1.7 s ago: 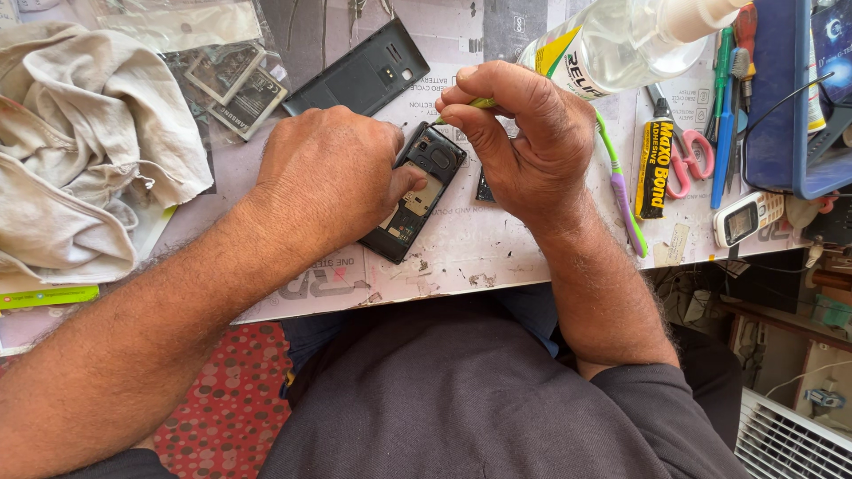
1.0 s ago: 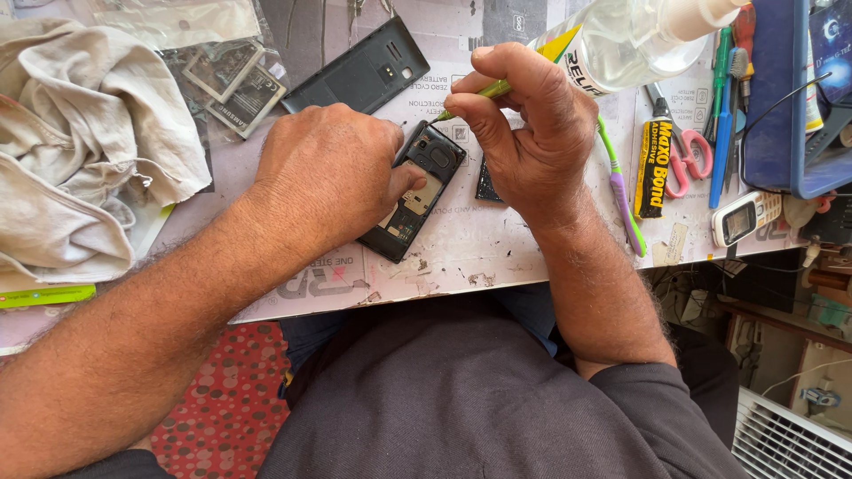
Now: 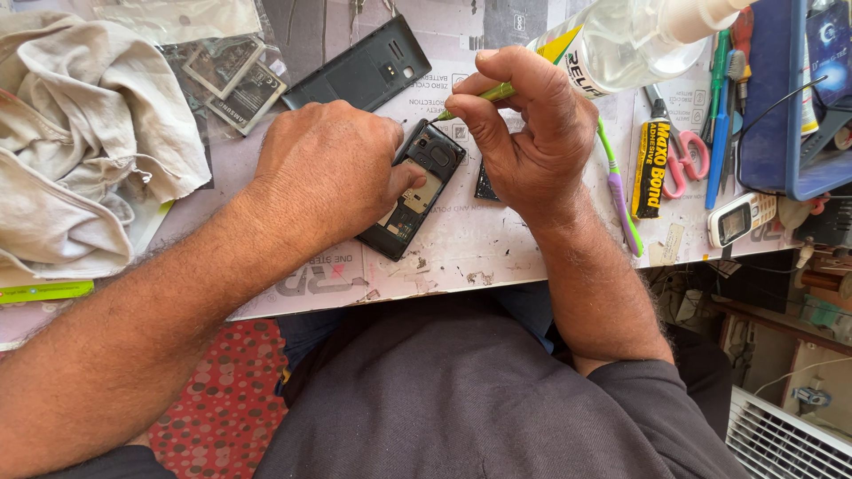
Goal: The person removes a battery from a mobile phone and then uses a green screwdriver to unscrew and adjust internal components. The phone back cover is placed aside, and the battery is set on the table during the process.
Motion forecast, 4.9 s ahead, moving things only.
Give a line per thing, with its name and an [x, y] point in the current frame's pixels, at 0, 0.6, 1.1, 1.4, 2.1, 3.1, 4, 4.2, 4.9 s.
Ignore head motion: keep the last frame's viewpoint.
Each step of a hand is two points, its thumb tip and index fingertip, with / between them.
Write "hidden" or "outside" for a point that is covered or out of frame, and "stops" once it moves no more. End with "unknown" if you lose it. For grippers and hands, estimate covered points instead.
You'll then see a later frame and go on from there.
green screwdriver: [494, 93] [489, 107] [501, 106] [505, 107] [507, 110] [511, 107] [477, 87] [480, 83] [546, 65]
left hand: [424, 186]/[375, 172] [424, 187]/[376, 176] [425, 185]/[378, 172] [427, 185]/[379, 172] [426, 186]/[376, 175] [427, 180]/[380, 167] [354, 4]/[341, 42] [364, 41]/[354, 32] [445, 118]/[448, 65]
right hand: [451, 101]/[487, 61] [444, 113]/[481, 73] [459, 113]/[499, 66] [462, 116]/[507, 73] [466, 117]/[511, 74] [474, 117]/[520, 74] [446, 92]/[480, 50] [446, 90]/[481, 46] [609, 32]/outside

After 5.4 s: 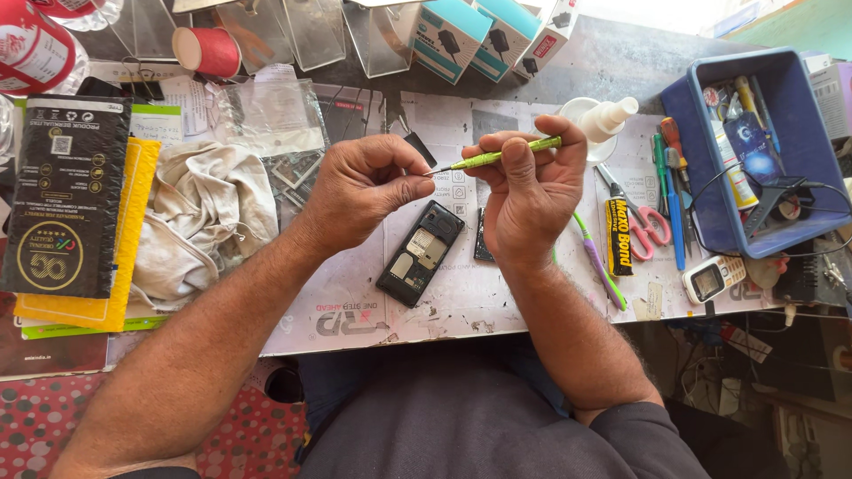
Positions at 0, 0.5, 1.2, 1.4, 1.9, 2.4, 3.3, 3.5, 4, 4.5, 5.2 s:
green screwdriver: [498, 156] [515, 170] [515, 178] [514, 180] [514, 180] [509, 174] [493, 176] stops
left hand: [442, 183]/[437, 177] [435, 181]/[431, 178] [439, 192]/[427, 186] [441, 196]/[428, 190] [444, 199]/[429, 192] [441, 196]/[424, 197] [436, 200]/[423, 199] [432, 196]/[418, 197] [428, 193]/[416, 196] [428, 194]/[416, 198] [433, 202]/[418, 194]
right hand: [522, 132]/[542, 104] [529, 160]/[572, 136] [519, 178]/[561, 153] [517, 179]/[559, 154] [518, 179]/[558, 153] [508, 173]/[545, 144] [496, 169]/[529, 138] [492, 167]/[525, 133] [492, 171]/[528, 142] [491, 174]/[524, 145] [486, 171]/[521, 140]

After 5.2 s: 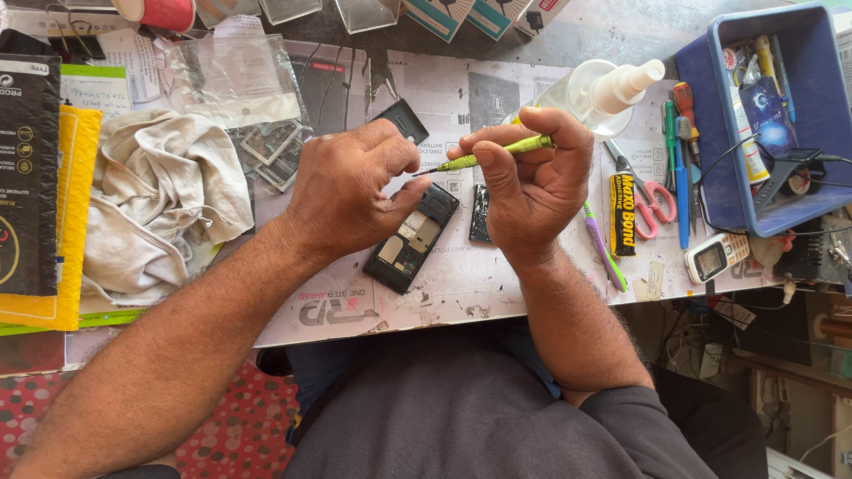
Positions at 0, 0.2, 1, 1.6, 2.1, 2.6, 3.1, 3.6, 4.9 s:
green screwdriver: [490, 154] [491, 157] [502, 283] [487, 285] [490, 283] [477, 282] [471, 282] [466, 281] [442, 275]
black mobile phone without back cover: [411, 238] [411, 238] [421, 233] [419, 234] [425, 220] stops
left hand: [426, 183]/[409, 174] [424, 189]/[411, 165] [414, 257]/[438, 208] [395, 264]/[435, 205] [407, 264]/[439, 184] [408, 262]/[437, 183] stops
right hand: [487, 150]/[529, 114] [496, 147]/[537, 112] [509, 293]/[548, 266] [492, 292]/[529, 272] [490, 290]/[525, 268] [470, 287]/[502, 266] [463, 287]/[493, 265] [455, 286]/[485, 264] [452, 278]/[454, 260]

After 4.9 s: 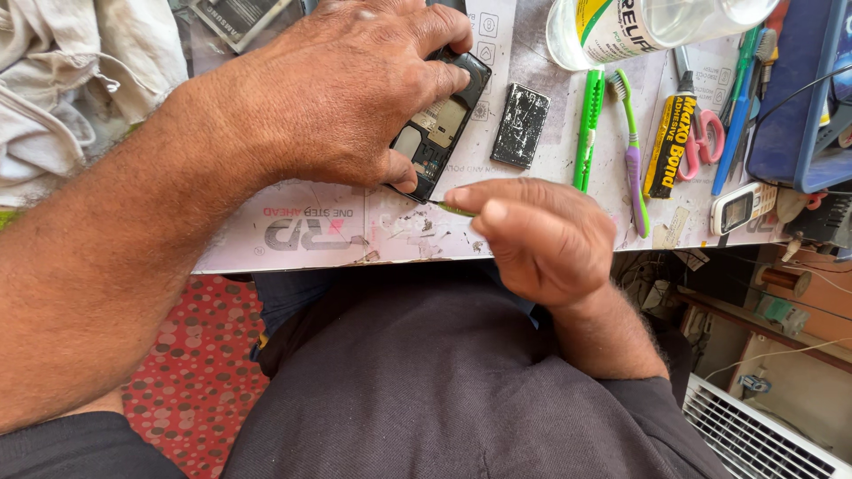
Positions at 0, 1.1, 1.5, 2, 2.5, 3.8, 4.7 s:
right hand: [476, 216]/[488, 193] [471, 212]/[490, 187] [466, 220]/[473, 200] [466, 219]/[467, 198] [463, 214]/[488, 181] [446, 243]/[465, 208] [471, 209]/[477, 178]

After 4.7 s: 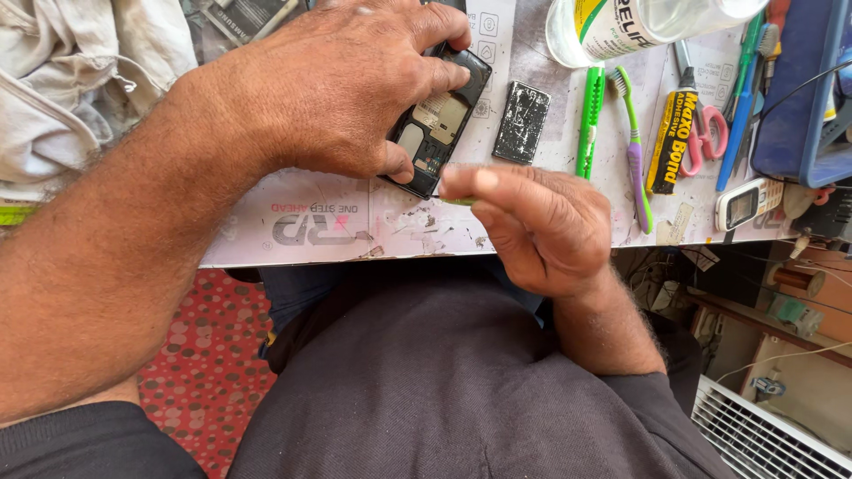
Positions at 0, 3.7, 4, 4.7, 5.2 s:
green screwdriver: [459, 201] [353, 201] [488, 177] [485, 208] [496, 206]
black mobile phone without back cover: [435, 122] [440, 131] [446, 140] stops
left hand: [405, 168]/[463, 73] [450, 21]/[445, 6] [455, 142]/[480, 84] [432, 185]/[481, 128] [430, 183]/[451, 130]
right hand: [472, 202]/[477, 171] [358, 202]/[372, 180] [477, 182]/[484, 167] [475, 206]/[488, 196] [482, 205]/[498, 194]

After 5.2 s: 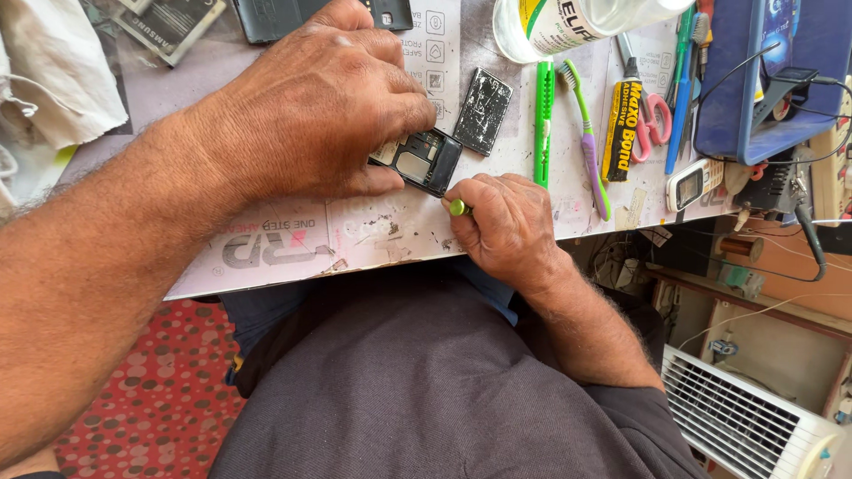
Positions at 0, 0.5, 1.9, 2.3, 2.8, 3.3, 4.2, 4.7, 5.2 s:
green screwdriver: [458, 208] [466, 207] [462, 198] [461, 193] [468, 176] [473, 160] [473, 183] [464, 214] [466, 214]
left hand: [388, 190]/[405, 134] [391, 192]/[423, 133] [393, 191]/[408, 141] [397, 187]/[409, 138] [395, 188]/[409, 135] [396, 186]/[414, 133] [394, 189]/[406, 133] [394, 184]/[413, 131] [394, 185]/[399, 135]
right hand: [444, 208]/[459, 195] [446, 205]/[462, 195] [451, 197]/[457, 186] [448, 198]/[457, 186] stops

